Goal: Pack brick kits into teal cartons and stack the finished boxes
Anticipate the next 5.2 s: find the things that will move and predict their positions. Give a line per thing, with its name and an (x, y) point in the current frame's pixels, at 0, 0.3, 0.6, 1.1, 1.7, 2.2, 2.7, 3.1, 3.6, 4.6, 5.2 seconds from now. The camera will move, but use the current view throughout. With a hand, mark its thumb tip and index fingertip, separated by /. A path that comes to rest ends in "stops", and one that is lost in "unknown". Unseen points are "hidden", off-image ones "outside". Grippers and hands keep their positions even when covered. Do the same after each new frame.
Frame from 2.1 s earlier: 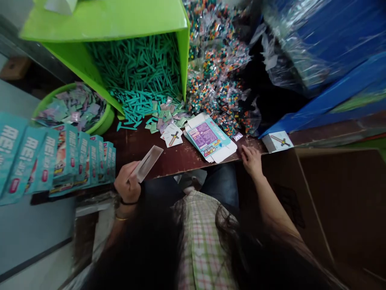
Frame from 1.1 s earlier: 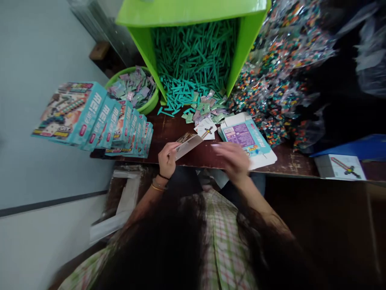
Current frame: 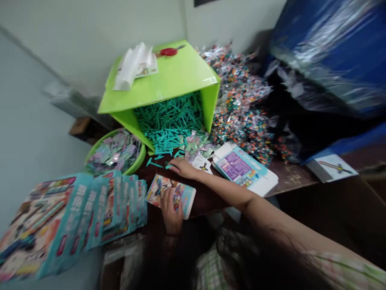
teal printed carton: (170, 196) (168, 193) (171, 195) (174, 196) (174, 196) (173, 196) (175, 187) (178, 185) (181, 188) (190, 185) (185, 187)
teal plastic tool: (169, 167) (187, 182) (196, 187) hidden hidden hidden hidden hidden hidden hidden hidden
bag of multicolored bricks: hidden hidden (228, 130) (209, 205) (217, 203) (229, 194) (200, 208) (209, 198) (214, 193) (201, 183) hidden
bag of black bricks: hidden hidden hidden (287, 129) (210, 199) (223, 193) (188, 205) (201, 198) (208, 198) hidden hidden
left hand: (179, 197)/(174, 188) (195, 184)/(197, 188) (198, 187)/(204, 188) (201, 189)/(207, 189) (213, 197)/(213, 194) (210, 218)/(203, 200) (169, 198)/(172, 195) (174, 194)/(179, 195) (196, 200)/(195, 192) unknown
right hand: (169, 169)/(168, 169) (196, 160)/(192, 156) (225, 142)/(219, 133) (269, 130)/(277, 122) (227, 211)/(218, 195) (232, 205)/(229, 201) (206, 212)/(196, 206) (214, 201)/(203, 189) (215, 199)/(206, 191) (196, 186)/(199, 161) (202, 181)/(190, 172)

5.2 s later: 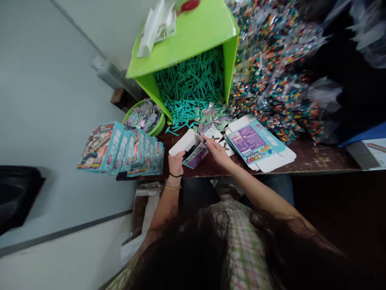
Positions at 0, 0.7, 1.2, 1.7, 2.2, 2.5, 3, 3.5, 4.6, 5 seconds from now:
teal printed carton: (192, 151) (189, 159) (188, 160) (188, 159) (187, 160) (188, 161) (193, 154) (103, 137) (91, 145) (91, 145)
teal printed carton: (259, 143) (259, 143) (259, 143) (259, 143) (259, 143) (259, 143) (259, 143) (259, 143) (249, 140) (249, 144)
left hand: (186, 149)/(183, 145) (184, 153)/(186, 149) (182, 152)/(185, 150) (179, 165)/(181, 154) (182, 162)/(178, 152) (180, 161)/(182, 156) (193, 161)/(184, 155) (111, 178)/(86, 171) (212, 148)/(212, 144) (235, 155)/(232, 153)
right hand: (204, 143)/(197, 138) (190, 154)/(182, 153) (187, 155)/(179, 151) (190, 157)/(182, 153) (191, 159)/(178, 158) (192, 158)/(179, 159) (205, 152)/(193, 145) (217, 161)/(214, 155) (253, 150)/(270, 141) (259, 142)/(265, 141)

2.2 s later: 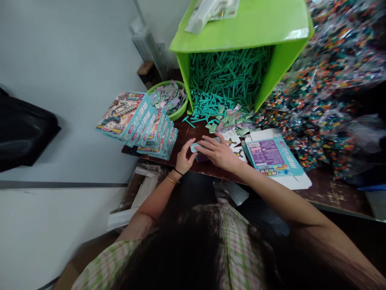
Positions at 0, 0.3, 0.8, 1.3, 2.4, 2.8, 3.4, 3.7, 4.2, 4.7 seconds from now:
teal printed carton: (202, 151) (203, 153) (209, 148) (131, 101) (115, 106) stops
teal printed carton: (276, 157) (276, 157) (276, 157) (276, 157) (268, 151) (266, 155) (233, 157) (219, 178) (214, 181) (212, 186)
left hand: (198, 152)/(196, 141) (197, 151)/(198, 146) (206, 155)/(198, 146) (135, 145)/(113, 129) (227, 148)/(228, 144) (248, 162)/(246, 159) unknown
right hand: (207, 151)/(195, 147) (208, 152)/(195, 148) (223, 149)/(214, 139) (229, 162)/(226, 155) (269, 163)/(290, 158) (279, 156)/(285, 157) (243, 166)/(242, 157) (233, 168)/(227, 161) (217, 160)/(215, 160) (209, 167)/(208, 167)

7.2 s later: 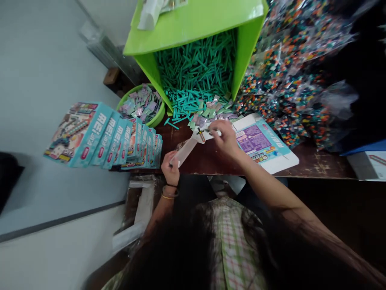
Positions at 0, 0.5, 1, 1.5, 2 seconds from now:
teal printed carton: (184, 151) (173, 156) (179, 157) (178, 157) (188, 152)
white sword instruction card: (201, 134) (198, 137) (214, 160) hidden hidden
left hand: (176, 157)/(179, 155) (163, 158)/(166, 157) (172, 158)/(174, 156) (171, 162)/(174, 155) (204, 174)/(202, 161)
right hand: (209, 131)/(206, 130) (192, 150)/(193, 140) (219, 158)/(217, 161) (184, 156)/(182, 154) (298, 101)/(297, 98)

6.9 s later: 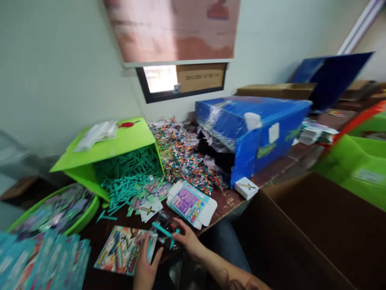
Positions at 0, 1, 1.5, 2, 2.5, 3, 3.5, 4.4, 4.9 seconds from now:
teal printed carton: (125, 250) (126, 239) (136, 247) (128, 239) (139, 231) (123, 242) (131, 245) (134, 241) (137, 240)
bunch of bagged bricks: (167, 229) (155, 234) (164, 234) (156, 227) (143, 231) hidden hidden hidden hidden
teal plastic tool: (163, 230) (155, 235) (165, 236) (153, 232) (143, 223) hidden hidden hidden hidden
left hand: (153, 252)/(149, 234) (134, 246)/(140, 232) (151, 254)/(158, 242) (141, 242)/(148, 233) (122, 239)/(133, 235) (100, 246)/(112, 250) (118, 248)/(118, 245) (117, 242)/(124, 230) (136, 249)/(127, 239)
right hand: (170, 237)/(170, 219) (157, 239)/(155, 226) (158, 235)/(158, 228) (145, 228)/(148, 228) (145, 210)/(143, 202) (127, 249)/(131, 247) (139, 221)/(133, 224) (133, 231)/(125, 234) (139, 237)/(131, 237)

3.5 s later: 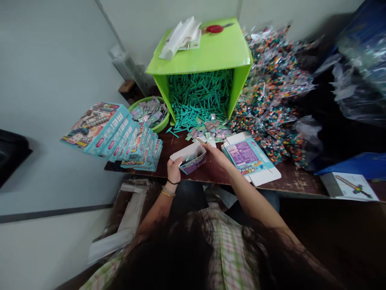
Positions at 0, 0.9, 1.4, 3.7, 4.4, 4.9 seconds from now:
teal printed carton: (191, 158) (194, 157) (195, 157) (176, 155) (168, 152) (52, 103)
stack of sword instruction cards: (350, 187) (350, 187) (350, 187) (329, 195) (211, 164) (211, 163)
left hand: (183, 154)/(181, 152) (182, 150)/(187, 145) (192, 162)/(187, 152) (179, 165)/(176, 164) (169, 166)/(164, 164) (69, 136)/(49, 129)
right hand: (202, 145)/(194, 145) (195, 150)/(188, 148) (198, 157)/(192, 153) (324, 194)/(328, 194) (213, 165)/(218, 162) (215, 174)/(217, 166)

